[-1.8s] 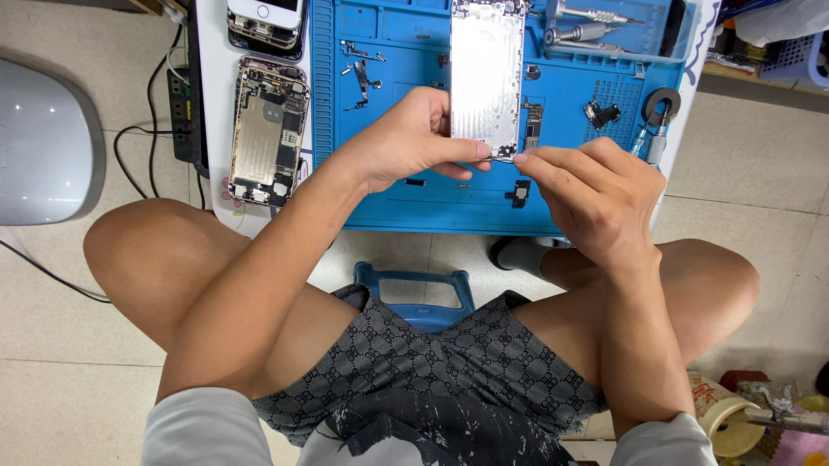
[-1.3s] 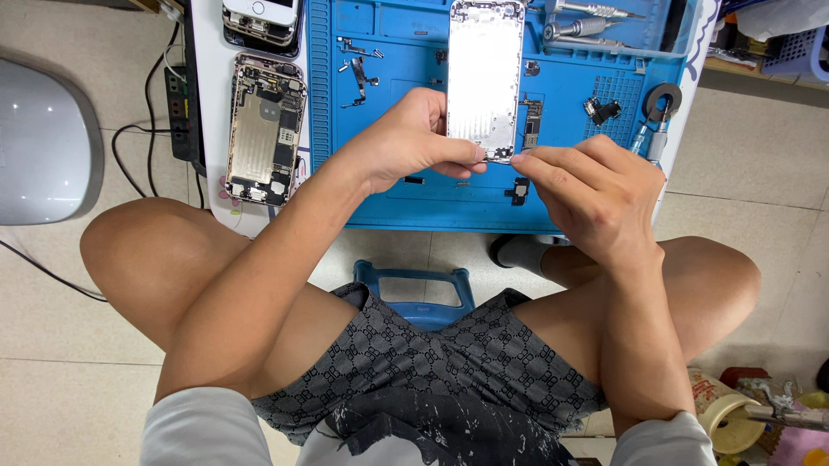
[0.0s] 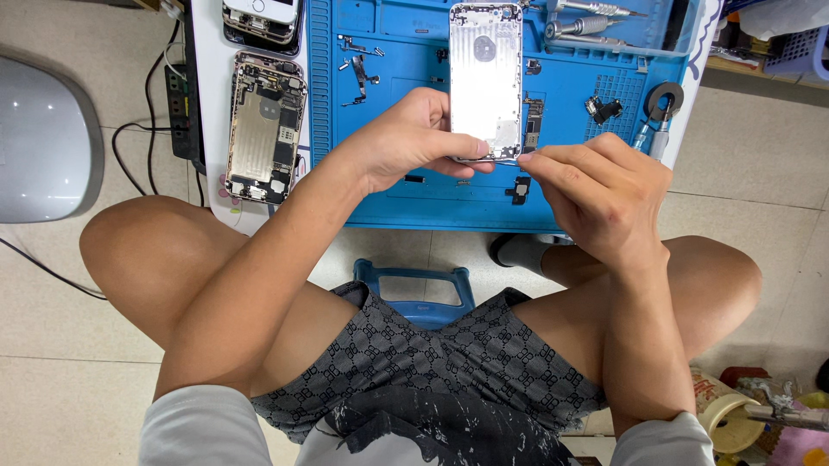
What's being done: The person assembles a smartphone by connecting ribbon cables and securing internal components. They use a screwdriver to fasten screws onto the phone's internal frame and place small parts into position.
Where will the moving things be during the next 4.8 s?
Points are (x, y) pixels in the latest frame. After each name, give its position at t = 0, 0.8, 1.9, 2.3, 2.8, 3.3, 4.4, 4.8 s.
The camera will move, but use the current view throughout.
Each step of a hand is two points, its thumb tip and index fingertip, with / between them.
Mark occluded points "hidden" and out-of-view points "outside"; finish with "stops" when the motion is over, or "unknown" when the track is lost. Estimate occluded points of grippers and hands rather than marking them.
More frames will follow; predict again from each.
silver phone back housing: (486, 82) (487, 90) (487, 92) (489, 84) (490, 82) (488, 86) (491, 85) (495, 66)
curved metal tweezers: (510, 162) (503, 167) (491, 169) (498, 167) (503, 167) (504, 169) (495, 169) (508, 165)
left hand: (489, 158)/(496, 141) (488, 160)/(499, 146) (481, 157)/(494, 148) (488, 150)/(500, 141) (491, 152)/(502, 140) (490, 162)/(496, 148) (491, 157)/(502, 143) (495, 129)/(495, 135)
right hand: (537, 158)/(519, 161) (530, 163)/(514, 167) (522, 167)/(505, 171) (527, 162)/(513, 166) (535, 161)/(521, 162) (535, 159)/(517, 168) (520, 164)/(509, 168) (533, 157)/(525, 159)

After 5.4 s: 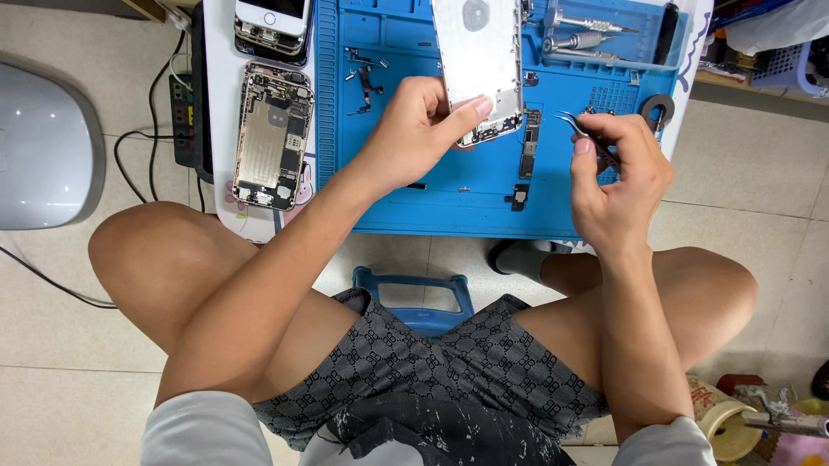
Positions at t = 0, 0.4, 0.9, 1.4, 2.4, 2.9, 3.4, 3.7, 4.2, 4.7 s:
silver phone back housing: (481, 60) (473, 66) (484, 86) (486, 93) (526, 97) (513, 100) (508, 115) (509, 118) stops
curved metal tweezers: (591, 138) (597, 157) (589, 189) (580, 192) stops
black charging port flex cable: (596, 119) (596, 119) (596, 119) (595, 121) (601, 138) (598, 143) (513, 180) stops
left hand: (490, 105)/(473, 138) (487, 109)/(503, 103) (497, 105)/(496, 127) (493, 135)/(496, 131) (492, 136)/(512, 140) (495, 137)/(494, 149) (495, 148)/(507, 152) (497, 152)/(510, 156) stops
right hand: (588, 139)/(579, 123) (596, 154)/(596, 142) (599, 155)/(601, 149) (590, 123)/(591, 117) (580, 138)/(591, 138) (594, 135)/(593, 131) (500, 173)/(498, 177) (498, 178)/(493, 180) (498, 175)/(498, 177) (496, 181)/(494, 183)

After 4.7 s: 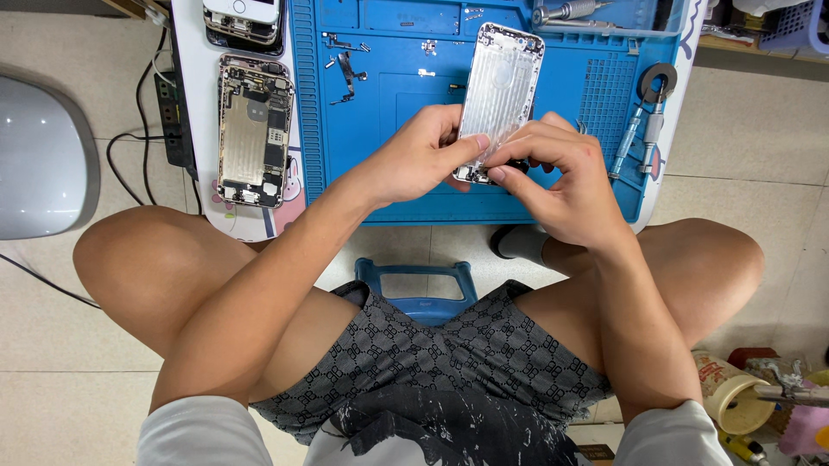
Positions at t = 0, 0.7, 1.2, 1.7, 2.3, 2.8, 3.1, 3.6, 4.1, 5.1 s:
silver phone back housing: (499, 102) (497, 108) (492, 100) (489, 89) (488, 89) (488, 84) (486, 81) (492, 73) (490, 80) (459, 72)
black charging port flex cable: (503, 167) (499, 170) (494, 167) (498, 151) (494, 150) (495, 145) (493, 144) (501, 143) (499, 146) (514, 129)
left hand: (488, 139)/(501, 140) (489, 144)/(500, 144) (485, 132)/(499, 134) (485, 122)/(500, 128) (485, 138)/(492, 132) (486, 141)/(495, 130) (484, 137)/(494, 127) (486, 136)/(498, 127) (483, 148)/(486, 130) (486, 142)/(483, 138)
right hand: (486, 166)/(484, 169) (485, 167)/(483, 168) (485, 156)/(483, 159) (484, 159)/(478, 159) (479, 158)/(490, 168) (476, 160)/(483, 160) (478, 159)/(484, 156) (479, 157)/(491, 154) (473, 160)/(487, 158) (501, 145)/(494, 155)

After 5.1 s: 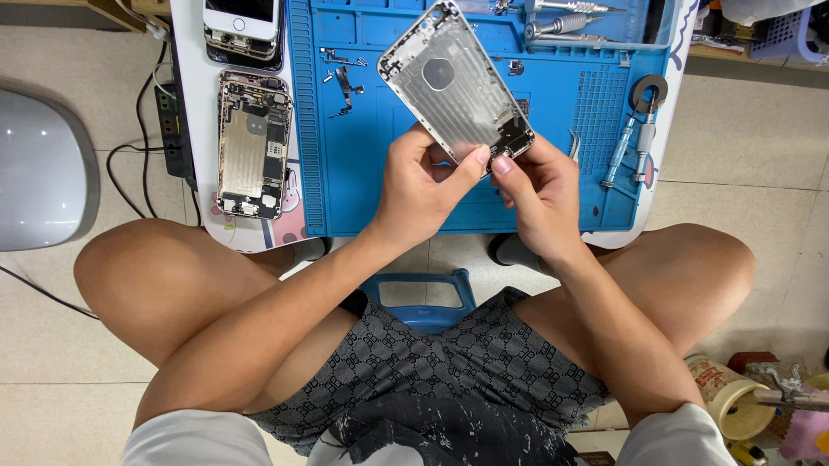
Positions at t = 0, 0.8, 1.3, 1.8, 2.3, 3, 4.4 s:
silver phone back housing: (455, 87) (455, 102) (523, 138) (483, 197) (481, 208) (478, 209) (490, 204)
black charging port flex cable: (509, 141) (511, 139) (577, 92) (496, 152) (493, 159) (485, 152) (504, 161)
left hand: (482, 154)/(479, 150) (488, 138)/(484, 119) (496, 161)/(489, 118) (486, 152)/(494, 131) (482, 160)/(489, 147) (477, 152)/(483, 135) (492, 148)/(506, 147)
right hand: (496, 156)/(490, 166) (498, 155)/(493, 172) (593, 105)/(572, 105) (508, 148)/(492, 149) (502, 158)/(492, 159) (489, 160)/(473, 154) (505, 159)/(504, 171)

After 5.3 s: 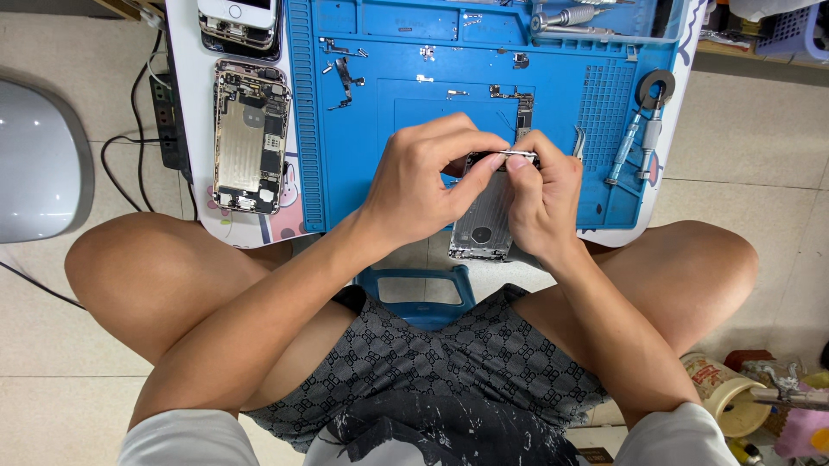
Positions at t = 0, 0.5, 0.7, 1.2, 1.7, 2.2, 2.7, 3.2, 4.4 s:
silver phone back housing: (488, 207) (485, 204) (485, 204) (496, 192) (489, 192) (491, 190) (486, 187) (490, 187) (458, 190)
black charging port flex cable: (505, 159) (501, 156) (500, 156) (514, 141) (508, 149) (513, 137) (509, 135) (514, 133) (490, 141)
left hand: (493, 151)/(507, 151) (489, 150)/(506, 148) (487, 150)/(505, 148) (479, 151)/(498, 118) (484, 143)/(492, 129) (486, 139)/(499, 108) (480, 138)/(495, 103) (486, 140)/(502, 100) (478, 133)/(485, 113)
right hand: (518, 151)/(509, 177) (505, 158)/(504, 172) (504, 156)/(503, 172) (525, 142)/(521, 156) (516, 151)/(514, 163) (523, 143)/(516, 154) (514, 143)/(511, 155) (514, 141)/(512, 153) (499, 146)/(491, 176)

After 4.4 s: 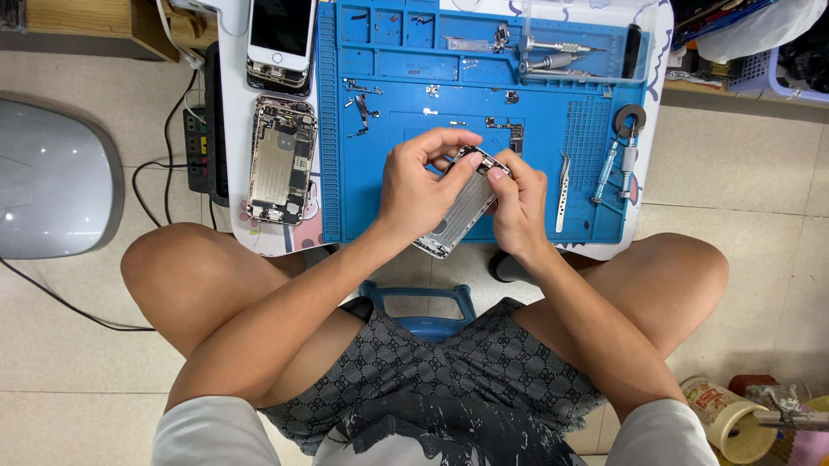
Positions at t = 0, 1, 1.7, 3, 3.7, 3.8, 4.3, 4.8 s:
silver phone back housing: (459, 203) (458, 201) (449, 158) (460, 181) (453, 186) stops
left hand: (475, 155)/(480, 139) (475, 157)/(482, 141) (464, 176)/(481, 131) (485, 177)/(497, 138) (475, 173)/(483, 161) (476, 175)/(486, 161) (476, 181)/(482, 159) (471, 188)/(483, 160)
right hand: (492, 166)/(486, 192) (487, 172)/(482, 190) (489, 172)/(475, 169) (502, 180)/(492, 175) (497, 178)/(489, 175) (494, 180)/(492, 186) (492, 182)/(497, 195) (494, 182)/(485, 199)

